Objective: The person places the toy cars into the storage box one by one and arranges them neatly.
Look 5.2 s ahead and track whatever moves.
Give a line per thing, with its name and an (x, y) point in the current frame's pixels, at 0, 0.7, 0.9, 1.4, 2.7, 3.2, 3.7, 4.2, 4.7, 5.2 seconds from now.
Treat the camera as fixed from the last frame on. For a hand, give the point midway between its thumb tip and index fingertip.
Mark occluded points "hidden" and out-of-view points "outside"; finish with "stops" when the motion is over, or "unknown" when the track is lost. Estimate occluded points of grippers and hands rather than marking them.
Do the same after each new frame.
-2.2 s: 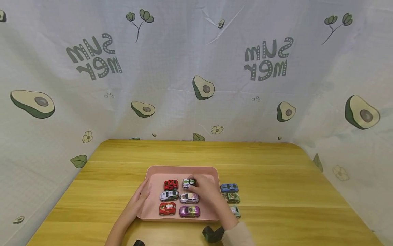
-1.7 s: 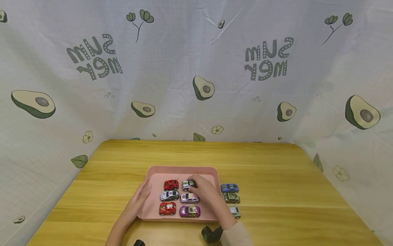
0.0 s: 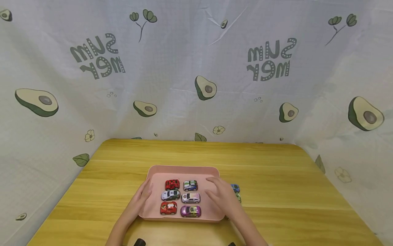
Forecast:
pale gray-green toy car: (233, 214) (233, 214) (233, 214) (233, 214) (233, 214) (233, 214) (233, 212) (233, 209) (233, 200) (217, 200)
right hand: (213, 186) (227, 194) (231, 198) (239, 210) (242, 214) (242, 214) (242, 214) (242, 212) (245, 203) (229, 203)

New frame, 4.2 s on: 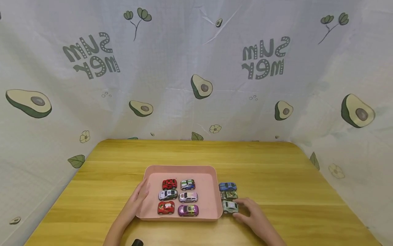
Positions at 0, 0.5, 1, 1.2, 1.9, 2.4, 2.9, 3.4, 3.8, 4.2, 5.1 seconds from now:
pale gray-green toy car: (230, 206) (230, 198) (214, 199) (210, 201) (208, 207) stops
green camouflage toy car: (229, 195) (229, 195) (229, 195) (229, 195) (229, 195) (229, 195) (229, 195) (229, 195) (229, 196) (230, 196) (222, 183)
right hand: (240, 210) (242, 201) (226, 201) (221, 202) (219, 209) (217, 208) (224, 194) (234, 191) (237, 197) (238, 198) (229, 187)

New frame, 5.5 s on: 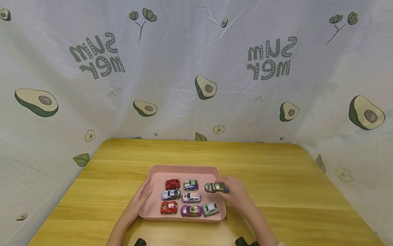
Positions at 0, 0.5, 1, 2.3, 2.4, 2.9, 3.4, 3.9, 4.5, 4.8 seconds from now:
green camouflage toy car: (215, 188) (212, 192) (209, 195) stops
right hand: (223, 190) (219, 193) (217, 195) (237, 184) (238, 184) (242, 183) stops

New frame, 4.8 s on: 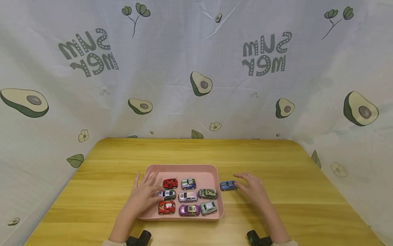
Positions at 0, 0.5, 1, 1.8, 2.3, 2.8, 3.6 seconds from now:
blue toy car: (228, 185) (229, 187) (231, 183) (224, 172) (208, 175) (206, 181) (205, 183)
left hand: (171, 197) (172, 192) (154, 175) (153, 175) unknown
right hand: (242, 180) (235, 184) (238, 184) (230, 174) (214, 176) (212, 181) (212, 184)

